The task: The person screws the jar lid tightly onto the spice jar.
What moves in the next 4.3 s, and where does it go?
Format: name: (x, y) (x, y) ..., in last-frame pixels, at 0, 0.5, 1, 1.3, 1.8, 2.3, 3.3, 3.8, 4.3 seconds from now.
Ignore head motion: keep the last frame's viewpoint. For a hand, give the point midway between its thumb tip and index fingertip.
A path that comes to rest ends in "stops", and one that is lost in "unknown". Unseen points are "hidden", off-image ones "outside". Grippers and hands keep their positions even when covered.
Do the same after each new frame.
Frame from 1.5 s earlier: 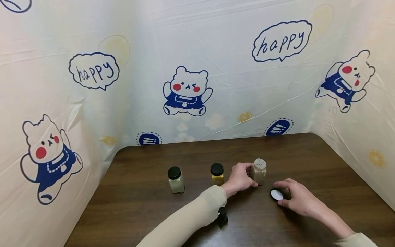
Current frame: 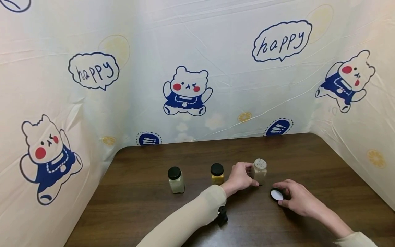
black jar lid with white liner: (276, 194) (276, 194) (276, 194) (276, 194) (277, 195) (277, 193) (278, 188) (278, 183) (276, 180)
right hand: (270, 196) (270, 196) (269, 196) (269, 197) (270, 197) (270, 195) (271, 190) (270, 185) (269, 180)

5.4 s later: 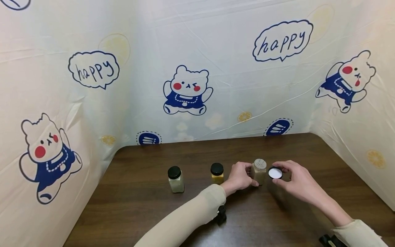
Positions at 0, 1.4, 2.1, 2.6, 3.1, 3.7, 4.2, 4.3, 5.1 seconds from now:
black jar lid with white liner: (275, 173) (271, 167) (266, 163) (264, 163) (261, 163) stops
right hand: (267, 174) (263, 166) (258, 163) (255, 162) (253, 161) stops

